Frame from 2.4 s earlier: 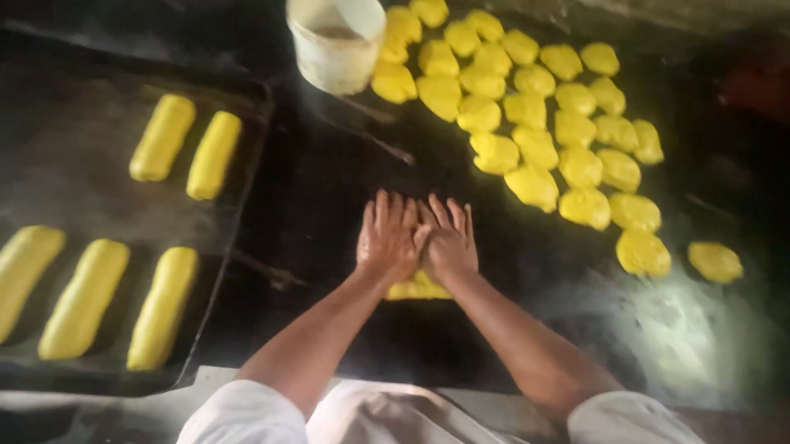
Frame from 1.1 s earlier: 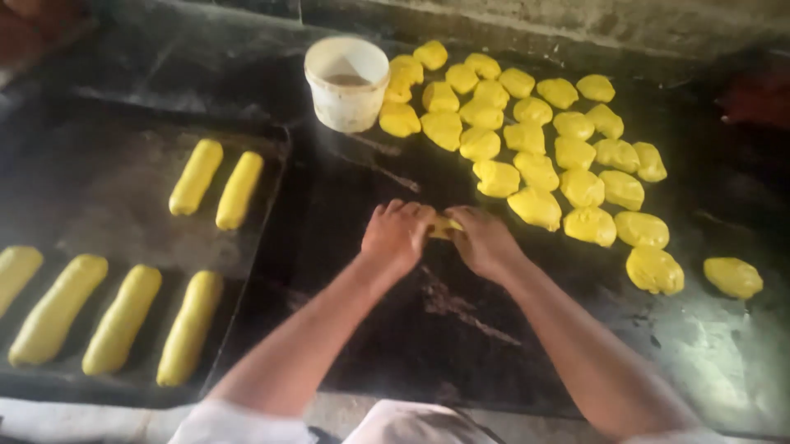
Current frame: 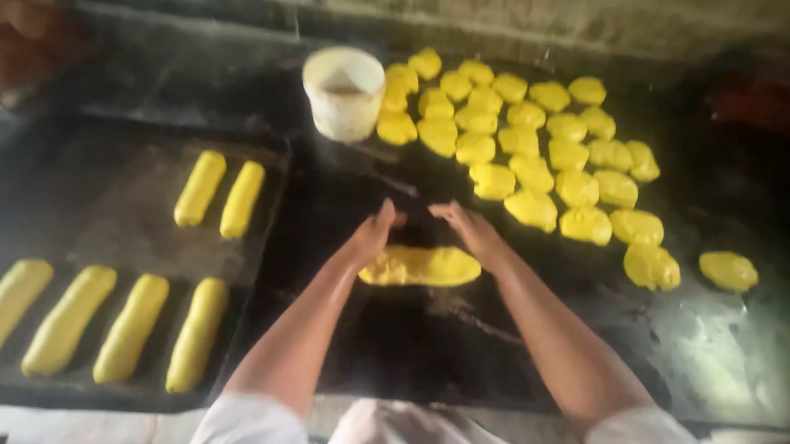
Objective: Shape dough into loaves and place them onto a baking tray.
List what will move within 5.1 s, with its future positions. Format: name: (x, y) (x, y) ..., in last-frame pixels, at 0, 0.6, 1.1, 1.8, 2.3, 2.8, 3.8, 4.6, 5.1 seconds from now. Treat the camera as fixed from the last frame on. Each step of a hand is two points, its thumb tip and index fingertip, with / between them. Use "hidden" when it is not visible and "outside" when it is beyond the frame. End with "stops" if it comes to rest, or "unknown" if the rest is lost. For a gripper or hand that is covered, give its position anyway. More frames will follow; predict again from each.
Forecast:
yellow dough piece: (420, 265) (438, 222) (423, 260) (431, 270) (429, 256) (438, 267) (425, 280) (416, 217) (437, 248)
left hand: (388, 215)/(397, 216) (376, 236)/(373, 221) (413, 260)/(417, 255) (426, 229)/(422, 241) (439, 310)/(428, 269) (440, 214)/(427, 213) (456, 271)/(439, 242) (444, 196)/(427, 177) (405, 198)/(410, 185)
right hand: (452, 211)/(435, 213) (507, 232)/(513, 223) (431, 249)/(425, 243) (441, 224)/(434, 227) (442, 306)/(437, 267) (437, 225)/(444, 228) (442, 281)/(440, 249) (437, 224)/(437, 197) (492, 196)/(469, 185)

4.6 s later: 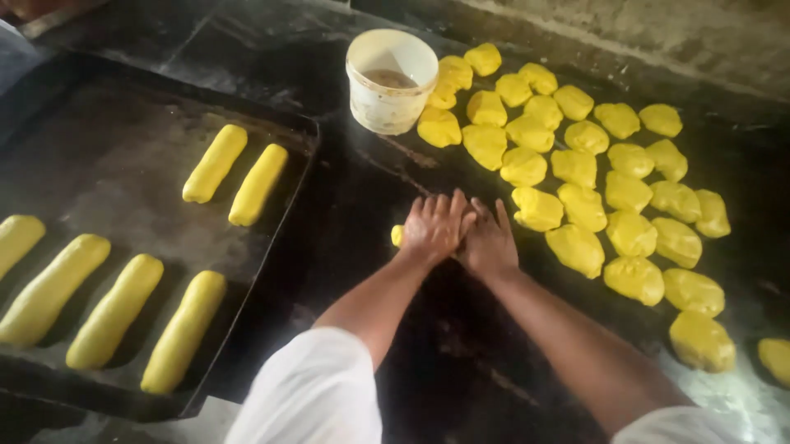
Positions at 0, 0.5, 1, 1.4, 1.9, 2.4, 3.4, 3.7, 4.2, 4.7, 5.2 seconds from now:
yellow dough piece: (434, 238) (452, 281) (441, 276) (424, 272) (137, 140) (147, 143) (157, 146) stops
yellow dough loaf: (258, 185) (258, 185) (258, 185) (258, 185) (258, 185) (258, 185) (270, 163) (266, 160) (265, 171) stops
left hand: (471, 221)/(455, 196) (427, 220)/(436, 203) (399, 246)/(409, 226) (392, 280)/(393, 273) (113, 187)/(111, 172) (105, 179)/(112, 170) (231, 202)/(238, 197) (227, 194)/(230, 191) (233, 201)/(240, 192) (205, 211)/(222, 204) (192, 209)/(199, 216)
right hand: (457, 247)/(462, 217) (527, 238)/(502, 220) (523, 261)/(510, 258) (447, 251)/(452, 241) (167, 100)/(167, 93) (177, 106)/(177, 103) (273, 139)/(269, 118) (270, 128)/(263, 106) (269, 131)/(253, 113) (275, 152)/(266, 143) (322, 241)/(319, 233)

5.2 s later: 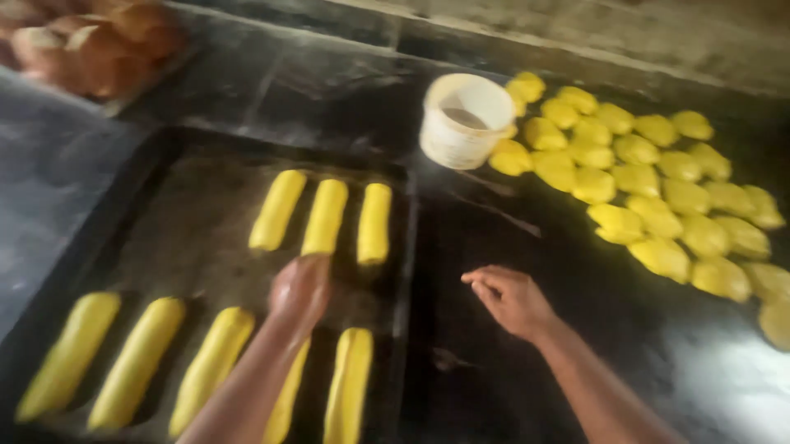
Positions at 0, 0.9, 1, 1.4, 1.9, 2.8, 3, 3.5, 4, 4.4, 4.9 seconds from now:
yellow dough piece: hidden outside outside outside (640, 322) (550, 405) (644, 359) (586, 351) (581, 358) stops
left hand: (324, 265)/(328, 271) (480, 338)/(457, 310) (489, 337)/(465, 311) (504, 348)/(474, 318) (517, 355)/(485, 325) (517, 359)/(491, 336) (519, 359)/(494, 335) (518, 356)/(495, 334) (676, 320)/(653, 272) (601, 318)/(586, 293) (601, 336)/(578, 298)
right hand: (475, 284)/(467, 276) outside outside outside (693, 304)/(683, 292) (559, 421)/(555, 387) (646, 369)/(634, 341) (602, 317)/(581, 318) (562, 315)/(571, 272) (614, 327)/(602, 301) (592, 336)/(588, 302)

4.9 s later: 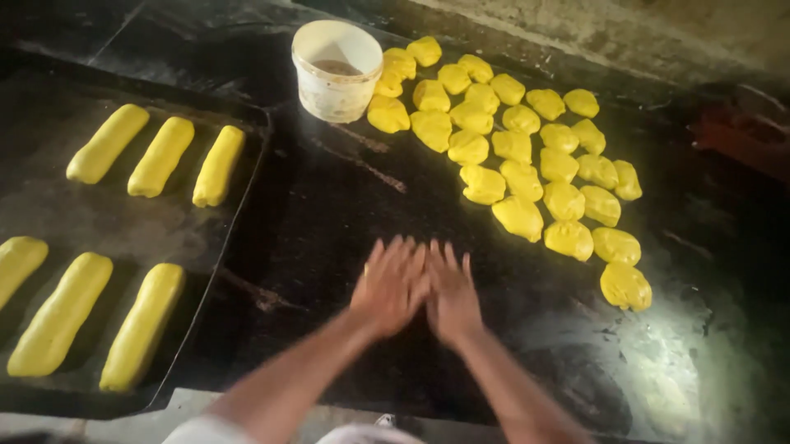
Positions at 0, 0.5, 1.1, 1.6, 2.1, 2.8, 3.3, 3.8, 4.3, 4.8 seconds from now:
yellow dough piece: (418, 310) (418, 307) (411, 258) (404, 272) (408, 259) (409, 275) (419, 274) (412, 277) (409, 254) (413, 269)
left hand: (425, 286)/(415, 252) (404, 317)/(413, 293) (421, 282)/(414, 263) (409, 224)/(392, 197) (374, 238)/(354, 238) (389, 264)/(388, 259) (408, 203)/(408, 185) (417, 259)/(409, 264) (418, 290)/(407, 247) (426, 199)/(409, 178)
right hand: (430, 291)/(429, 258) (434, 321)/(430, 293) (424, 293)/(418, 271) (408, 232)/(414, 195) (454, 240)/(460, 241) (430, 267)/(430, 258) (431, 200)/(428, 183) (422, 261)/(421, 264) (416, 294)/(416, 253) (426, 223)/(422, 213)

